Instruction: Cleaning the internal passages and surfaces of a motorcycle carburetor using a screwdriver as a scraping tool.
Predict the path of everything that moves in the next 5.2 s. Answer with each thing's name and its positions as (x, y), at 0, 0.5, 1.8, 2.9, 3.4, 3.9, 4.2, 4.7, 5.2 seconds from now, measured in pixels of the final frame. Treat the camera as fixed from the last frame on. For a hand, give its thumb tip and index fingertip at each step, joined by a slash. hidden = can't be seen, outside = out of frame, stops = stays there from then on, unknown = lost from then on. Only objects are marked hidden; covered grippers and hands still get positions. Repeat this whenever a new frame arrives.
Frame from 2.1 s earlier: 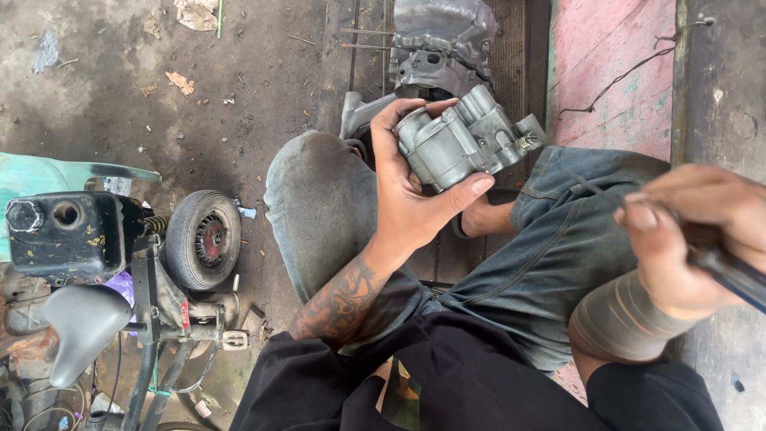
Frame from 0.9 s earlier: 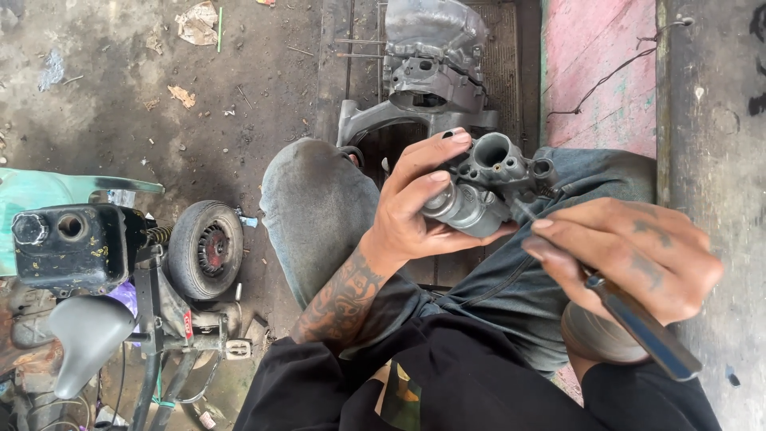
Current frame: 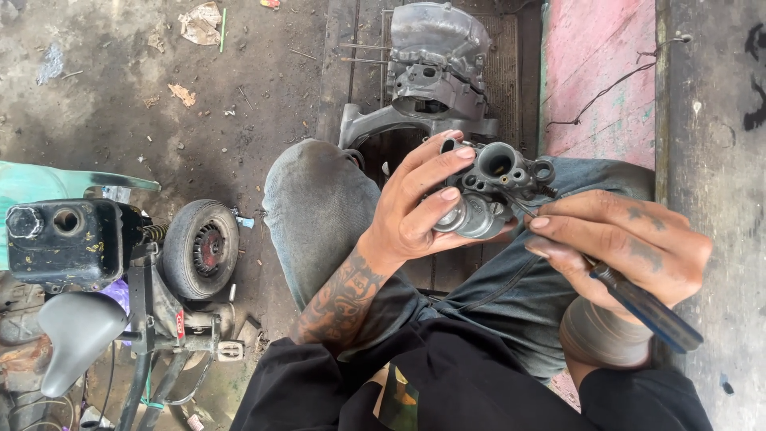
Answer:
gray metal carburetor: (488, 188) (490, 182) (488, 167) (478, 164) (477, 165) (479, 168) (480, 167) (487, 171) (495, 178)
dark-handled screwdriver: (601, 271) (596, 257) (630, 223) (598, 233) (600, 236) (601, 232) (595, 234) (604, 235) (607, 239)
left hand: (505, 216)/(457, 194) (504, 209)/(459, 184) (505, 196)/(457, 164) (500, 197)/(442, 153) (500, 194)/(448, 156) (503, 193)/(451, 153) (504, 193)/(454, 150) (496, 210)/(461, 160) (506, 213)/(477, 170)
right hand: (533, 245)/(542, 223) (527, 229)/(542, 214) (558, 192)/(580, 189) (538, 196)/(542, 198) (542, 195)/(544, 198) (544, 194)/(548, 198) (541, 194)/(543, 197) (552, 217)/(561, 200) (546, 215)/(557, 204)

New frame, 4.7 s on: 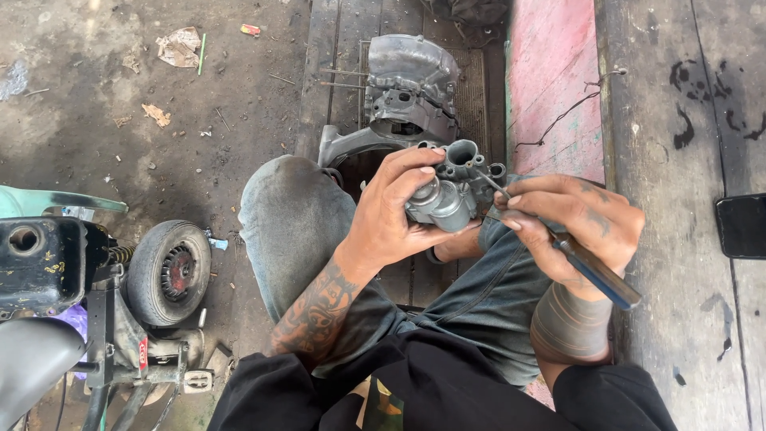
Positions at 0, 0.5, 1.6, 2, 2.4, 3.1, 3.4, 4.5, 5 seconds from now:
gray metal carburetor: (455, 184) (463, 191) (432, 210) (432, 216) (438, 206) (439, 200) (459, 210) (475, 198) (474, 197)
dark-handled screwdriver: (557, 238) (559, 241) (612, 209) (653, 207) (603, 229) (626, 260) (582, 281) (537, 202) (530, 196)
left hand: (464, 222)/(432, 173) (473, 225)/(447, 182) (425, 236)/(412, 262) (421, 260)/(408, 258) (439, 217)/(428, 260) (453, 213)/(450, 236) (465, 222)/(480, 247) (482, 214)/(494, 214) (480, 209)/(488, 209)
right hand: (513, 223)/(520, 208) (508, 222)/(516, 211) (552, 175)/(579, 179) (592, 193)/(603, 190) (534, 214)/(561, 206) (565, 263)/(585, 241) (513, 267)/(541, 255) (517, 217)/(521, 191) (502, 209)/(506, 188)

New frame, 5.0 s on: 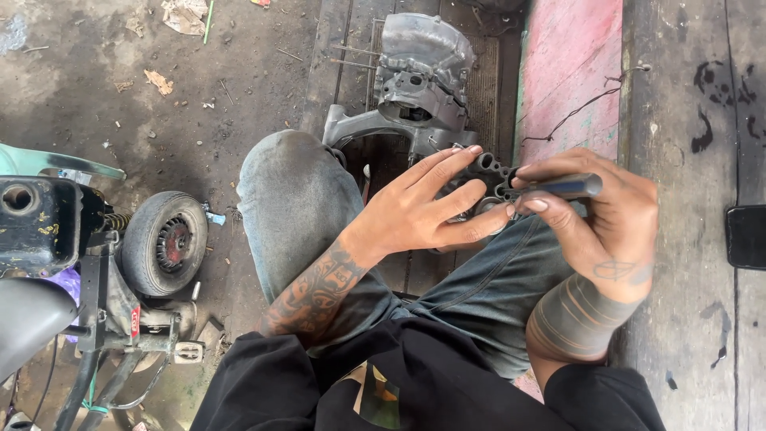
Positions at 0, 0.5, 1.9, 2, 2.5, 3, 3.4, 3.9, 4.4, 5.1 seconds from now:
gray metal carburetor: (493, 186) (496, 187) (493, 185) (493, 185) (494, 184) (496, 181) (479, 174) (469, 176) (468, 176) (454, 167)
dark-handled screwdriver: (554, 188) (587, 192) (577, 192) (581, 191) (597, 191) (657, 198) (620, 170) (634, 202) (654, 170) (588, 178)
left hand: (498, 198)/(508, 199) (499, 201)/(512, 199) (495, 198)/(511, 194) (494, 196)/(510, 192) (497, 198)/(516, 193) (493, 192)/(516, 187) (482, 202)/(475, 145) (483, 201)/(465, 130) (486, 207)/(457, 131) (476, 194)/(443, 119)
right hand: (523, 200)/(529, 178) (571, 193)/(565, 175) (548, 191)/(547, 177) (558, 196)/(554, 172) (575, 191)/(569, 170) (664, 175)/(651, 175) (623, 162)/(623, 149) (655, 213)/(657, 182) (670, 167)/(667, 150) (600, 178)/(612, 160)

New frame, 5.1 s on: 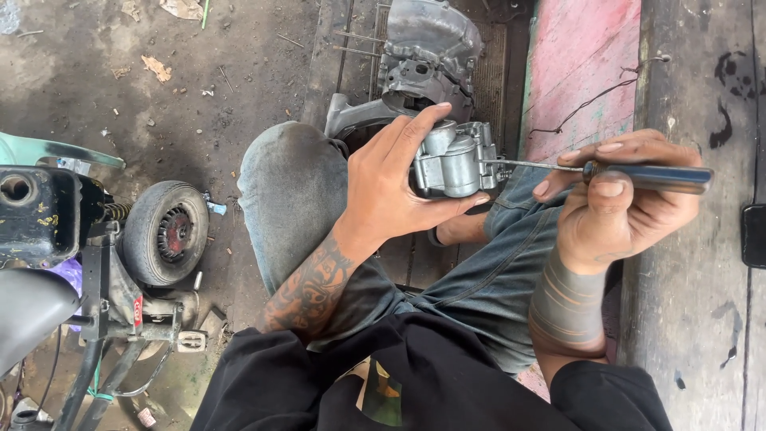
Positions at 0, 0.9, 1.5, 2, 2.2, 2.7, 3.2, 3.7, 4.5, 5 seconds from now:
gray metal carburetor: (458, 159) (454, 161) (455, 161) (456, 160) (451, 159) (444, 153) (442, 151) (450, 137) (443, 138) (442, 140)
dark-handled screwdriver: (598, 172) (533, 179) (545, 175) (571, 177) (604, 170) (626, 165) (593, 173) (526, 196) (517, 200) (533, 207)
left hand: (480, 187)/(448, 108) (481, 192)/(446, 110) (487, 187)/(451, 110) (489, 190)/(449, 114) (482, 188)/(442, 109) (473, 187)/(432, 107) (447, 159)/(425, 107) (431, 131)/(423, 112) (427, 132)/(412, 104) (423, 132)/(413, 106)
right hand: (611, 172)/(624, 154) (529, 186)/(549, 166) (539, 175)/(552, 163) (579, 172)/(585, 161) (627, 161)/(628, 147) (659, 158)/(658, 146) (608, 172)/(619, 150) (512, 203)/(531, 182) (505, 203)/(522, 187) (520, 222)/(525, 196)

